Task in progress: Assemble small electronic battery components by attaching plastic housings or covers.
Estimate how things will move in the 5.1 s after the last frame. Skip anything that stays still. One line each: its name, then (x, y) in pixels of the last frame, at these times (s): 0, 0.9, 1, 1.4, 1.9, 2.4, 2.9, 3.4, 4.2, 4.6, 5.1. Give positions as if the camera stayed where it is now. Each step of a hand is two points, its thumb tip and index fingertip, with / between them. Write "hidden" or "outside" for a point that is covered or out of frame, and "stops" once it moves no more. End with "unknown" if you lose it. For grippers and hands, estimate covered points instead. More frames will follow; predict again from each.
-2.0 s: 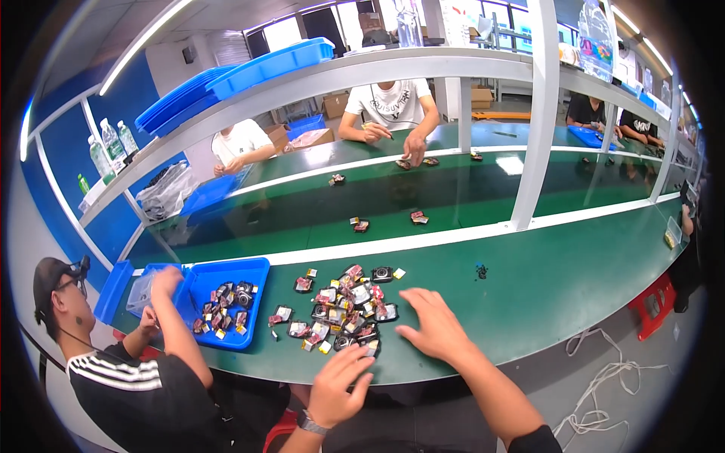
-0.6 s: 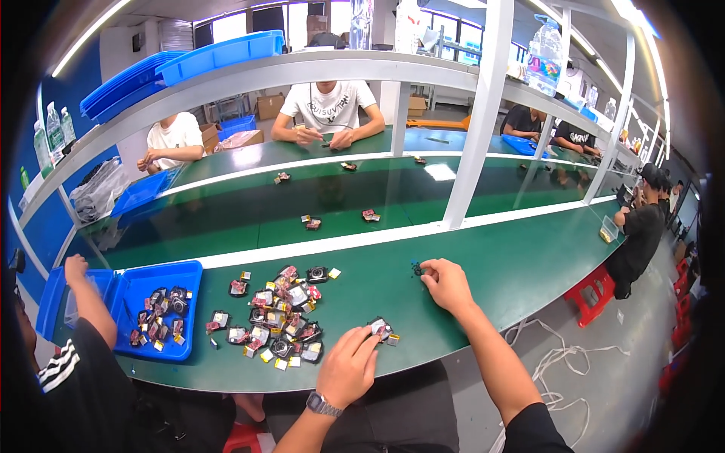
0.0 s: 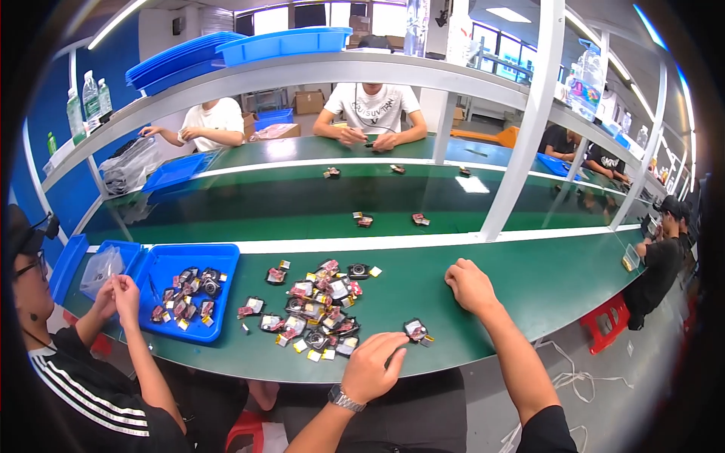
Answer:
black camera housing with red circuit board and battery: (416, 331) (416, 331) (416, 331) (413, 331) (399, 343) (388, 352) (382, 353) (382, 347) (375, 348) (370, 349) (376, 352)
tiny black plastic button: (439, 313) (406, 380) (407, 381) (400, 372) (391, 362) (384, 352) (375, 355) hidden hidden hidden hidden
left hand: (402, 351)/(405, 340) (395, 387)/(406, 382) (394, 389)/(405, 384) (380, 374)/(384, 371) (380, 350)/(383, 345) (377, 357)/(378, 351) (369, 360)/(371, 353) (366, 363)/(367, 358) (360, 363)/(360, 358) (358, 361)/(358, 356) (370, 353)/(376, 337)
right hand: (449, 282)/(449, 281) (408, 387)/(409, 381) (407, 390)/(409, 382) (428, 337)/(415, 323) (402, 346)/(400, 337) (391, 354)/(395, 347) (383, 358)/(387, 351) (380, 359)/(382, 351) (374, 358)/(376, 351) (371, 358)/(374, 351) (384, 363)/(383, 357)

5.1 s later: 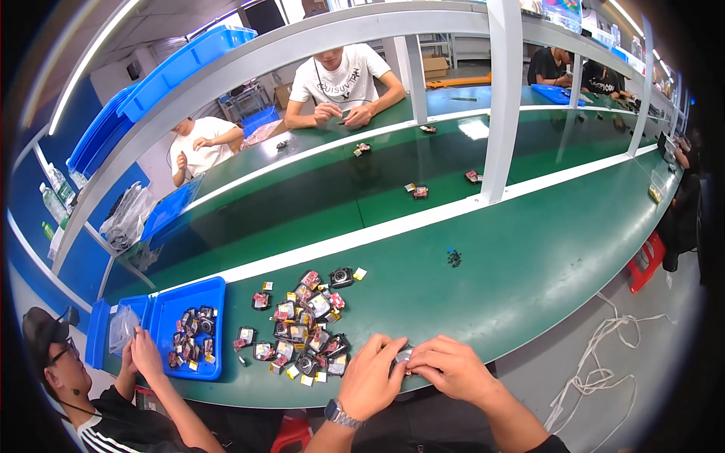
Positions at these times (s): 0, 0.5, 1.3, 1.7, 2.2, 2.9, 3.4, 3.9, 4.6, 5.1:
black camera housing with red circuit board and battery: (403, 359) (400, 372) (397, 385) (397, 385) (402, 391) (399, 394) (403, 393) (405, 393) (403, 399) (402, 402)
left hand: (398, 360)/(401, 340) (395, 373)/(393, 357) (391, 392)/(387, 376) (391, 391)/(390, 378) (391, 400)/(396, 389) (397, 403)/(398, 395) (397, 402)/(399, 386) (391, 405)/(393, 391) (387, 410)/(391, 396) (383, 413)/(388, 403)
right hand: (414, 370)/(411, 364) (411, 380)/(415, 377) (405, 395)/(406, 392) (409, 400)/(404, 390) (409, 402)/(410, 395) (406, 409)/(406, 404) (409, 404)/(409, 401) (406, 408)/(405, 403) (406, 415)/(403, 410) (405, 417)/(401, 414)

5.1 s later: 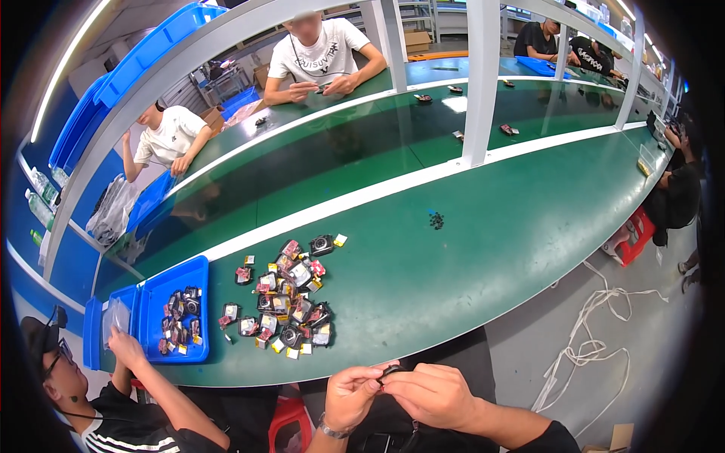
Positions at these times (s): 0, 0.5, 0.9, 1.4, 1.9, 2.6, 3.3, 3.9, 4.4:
black camera housing with red circuit board and battery: (391, 373) (397, 372) (395, 374) (387, 368) (382, 372) (383, 372) (381, 373) (382, 290) (378, 165)
left hand: (373, 385)/(377, 374) (377, 384)/(379, 373) (375, 385)/(370, 375) (373, 380)/(374, 368) (374, 371)/(376, 358) (381, 369)/(383, 355) (379, 368)/(381, 355) (366, 366)/(365, 345) (332, 397)/(337, 391)
right hand: (395, 389)/(390, 385) (400, 394)/(391, 390) (395, 388)/(391, 387) (394, 385)/(388, 379) (397, 376)/(393, 366) (401, 377)/(398, 367) (394, 368)/(395, 361) (391, 277)/(393, 266) (370, 166)/(378, 155)

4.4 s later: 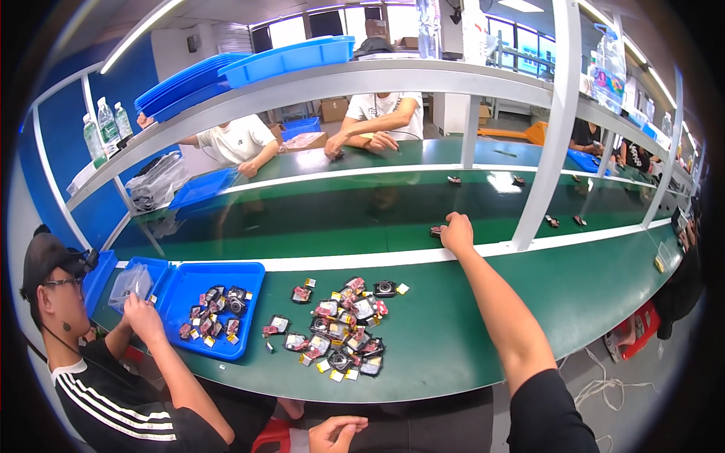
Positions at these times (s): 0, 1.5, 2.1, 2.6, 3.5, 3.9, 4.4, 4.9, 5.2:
black camera housing with red circuit board and battery: (438, 231) (480, 244) stops
black camera housing with red circuit board and battery: (384, 289) (414, 373) (420, 380) (424, 376) (426, 377) (424, 376) (422, 376) (427, 379) (432, 378)
left hand: (353, 425)/(360, 420) (404, 380)/(402, 357) (410, 373)/(412, 361) (409, 370)/(417, 361) (415, 370)/(420, 362) (413, 368)/(419, 361) (411, 368)/(416, 361) (418, 374)/(419, 365) (421, 371)/(425, 362)
right hand: (430, 229)/(438, 222) (428, 372)/(425, 356) (434, 384)/(419, 375) (437, 388)/(429, 377) (439, 368)/(429, 360) (441, 365)/(433, 356) (446, 373)/(443, 375) (437, 368)/(435, 359) (435, 368)/(437, 358)

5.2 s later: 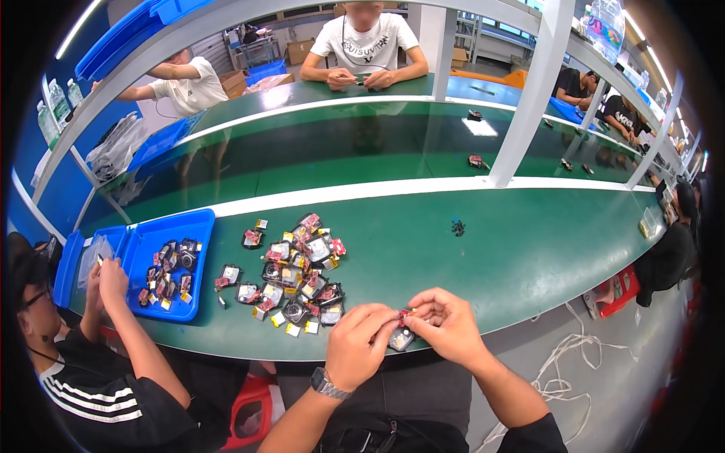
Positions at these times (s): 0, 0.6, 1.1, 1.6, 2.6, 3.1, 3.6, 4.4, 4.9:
black camera housing with red circuit board and battery: (402, 333) (399, 337) (395, 338) (395, 338) (386, 345) (376, 355) stops
left hand: (391, 323)/(395, 312) (396, 320)/(399, 313) (381, 342)/(382, 328) (386, 343)/(387, 331) (378, 339)/(379, 328) (366, 364)/(370, 345) (357, 368)/(357, 354) stops
right hand: (408, 318)/(409, 307) (405, 321)/(402, 306) (404, 328)/(400, 313) (395, 341)/(391, 319) (394, 359)/(390, 347) (386, 367)/(388, 358) (376, 374)/(375, 366) stops

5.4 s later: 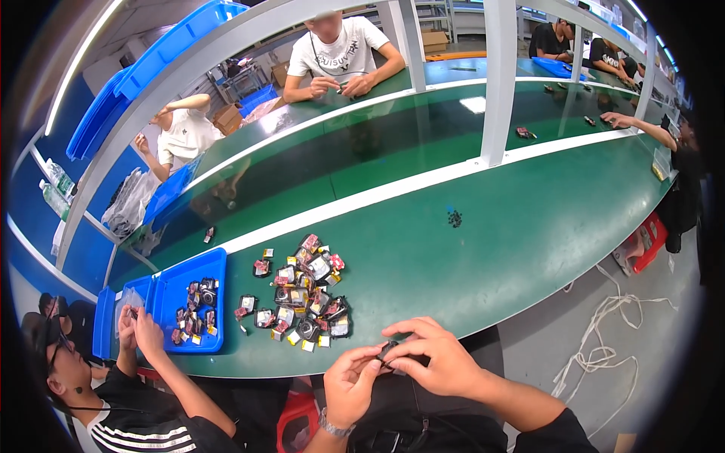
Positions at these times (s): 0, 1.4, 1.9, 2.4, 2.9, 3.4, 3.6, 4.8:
black camera housing with red circuit board and battery: (389, 352) (403, 329) (405, 323) (384, 335) (394, 335) (391, 320) (408, 317) (408, 317)
left hand: (377, 361)/(377, 348) (384, 339)/(384, 333) (374, 335)/(373, 327) (374, 336)/(374, 332) (378, 340)/(377, 335) (334, 390)/(344, 396) (345, 384)/(350, 390) (350, 405)/(343, 422)
right hand: (395, 365)/(388, 358) (400, 345)/(393, 336) (386, 343)/(382, 337) (385, 346)/(377, 340) (399, 346)/(391, 338) (380, 310)/(383, 304) (408, 293)/(415, 277) (471, 207)/(472, 205)

